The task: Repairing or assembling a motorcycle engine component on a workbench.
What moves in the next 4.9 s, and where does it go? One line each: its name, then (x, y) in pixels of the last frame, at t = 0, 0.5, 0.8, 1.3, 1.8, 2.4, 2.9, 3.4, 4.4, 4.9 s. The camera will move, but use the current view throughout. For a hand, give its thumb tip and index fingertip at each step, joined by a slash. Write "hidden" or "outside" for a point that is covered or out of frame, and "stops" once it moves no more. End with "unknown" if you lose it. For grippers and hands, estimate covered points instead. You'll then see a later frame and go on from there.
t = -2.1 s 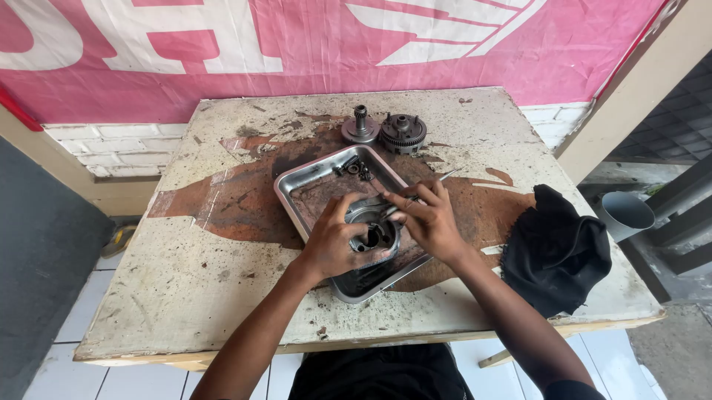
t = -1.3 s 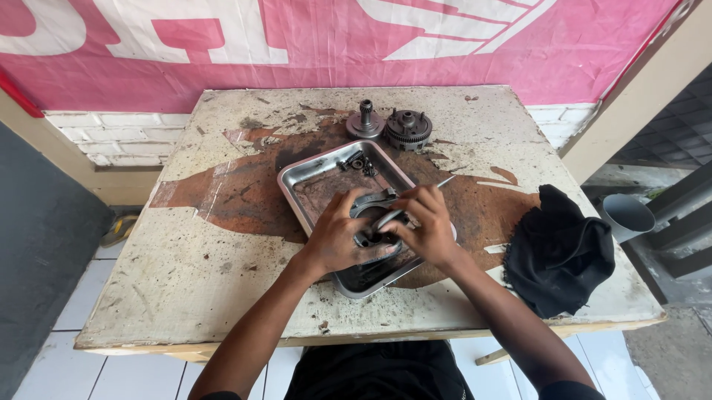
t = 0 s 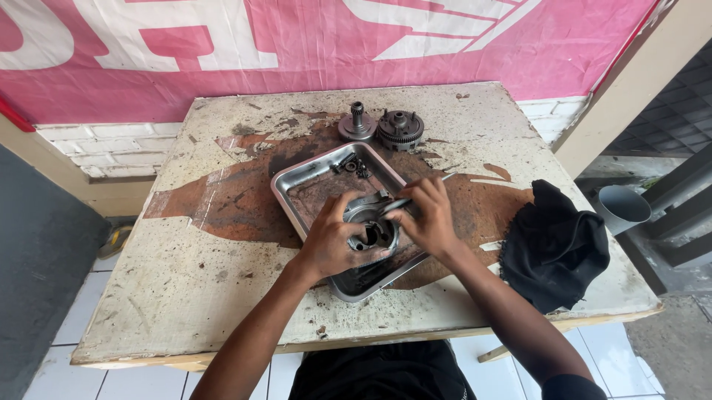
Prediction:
left hand: (383, 248)/(362, 239) (385, 249)/(365, 240) (384, 248)/(365, 239) (384, 250)/(364, 240) (386, 265)/(365, 239) (339, 258)/(361, 230) (339, 251)/(362, 228) (331, 250)/(362, 208) (343, 256)/(348, 206) (338, 258)/(345, 207)

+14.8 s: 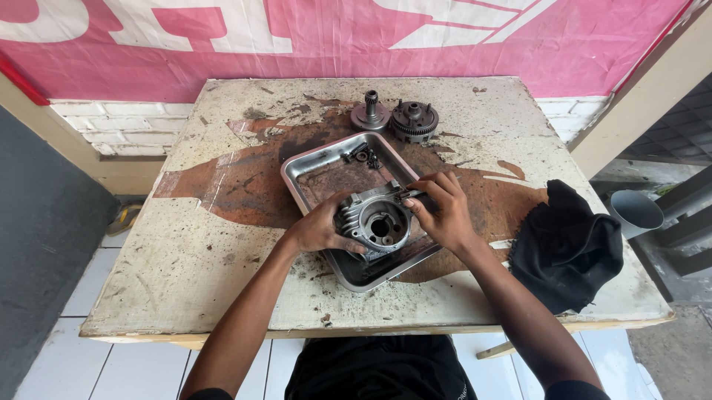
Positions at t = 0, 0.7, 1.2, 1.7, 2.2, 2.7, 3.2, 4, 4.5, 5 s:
left hand: (363, 251)/(364, 199) (366, 250)/(367, 197) (368, 251)/(360, 168) (385, 231)/(368, 172) (380, 231)/(371, 182) (385, 241)/(370, 181) stops
right hand: (407, 198)/(409, 188) (405, 199)/(409, 188) (400, 202)/(408, 189) (392, 212)/(400, 195) (389, 214)/(398, 195) (392, 214)/(398, 195) (382, 226)/(388, 205) (403, 198)/(412, 187) (405, 196)/(414, 184) (405, 193)/(414, 182)

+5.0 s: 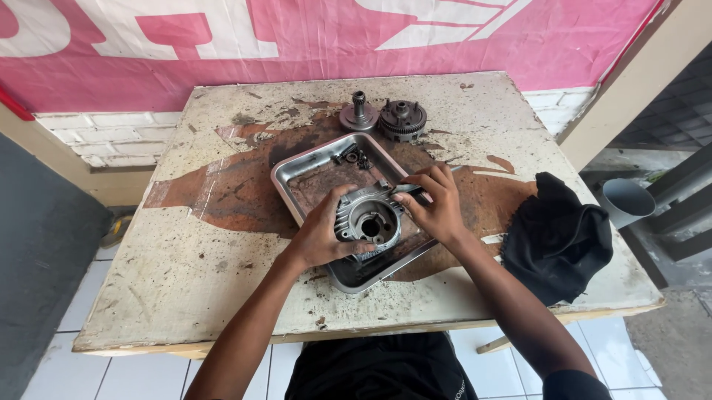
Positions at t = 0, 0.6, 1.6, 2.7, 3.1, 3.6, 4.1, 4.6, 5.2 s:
wire brush: (417, 188) (415, 188) (408, 185) (449, 219) (426, 236) (418, 242) (417, 244) (419, 243) (418, 221)
right hand: (394, 195)/(403, 183) (393, 195)/(393, 183) (388, 201)/(385, 183) (517, 213)/(463, 196) (426, 232)/(436, 228) (408, 234)/(421, 245) (411, 240)/(425, 248) (412, 225)/(425, 245) (412, 207)/(426, 218)

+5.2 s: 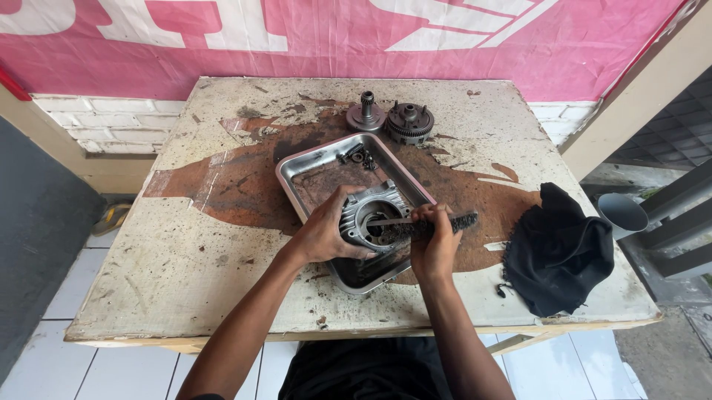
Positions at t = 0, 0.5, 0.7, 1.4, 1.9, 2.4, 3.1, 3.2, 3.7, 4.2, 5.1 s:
wire brush: (426, 224) (426, 236) (424, 221) (412, 250) (395, 260) (404, 260) (429, 251) (431, 244) (424, 237) (427, 232) (424, 223)
right hand: (421, 211)/(434, 222) (420, 224)/(432, 239) (420, 210)/(431, 220) (406, 263)/(409, 254) (375, 275)/(385, 239) (389, 277)/(392, 240) (440, 267)/(427, 237) (454, 257)/(428, 238) (434, 244)/(419, 221) (426, 238)/(415, 232) (424, 226)/(418, 224)

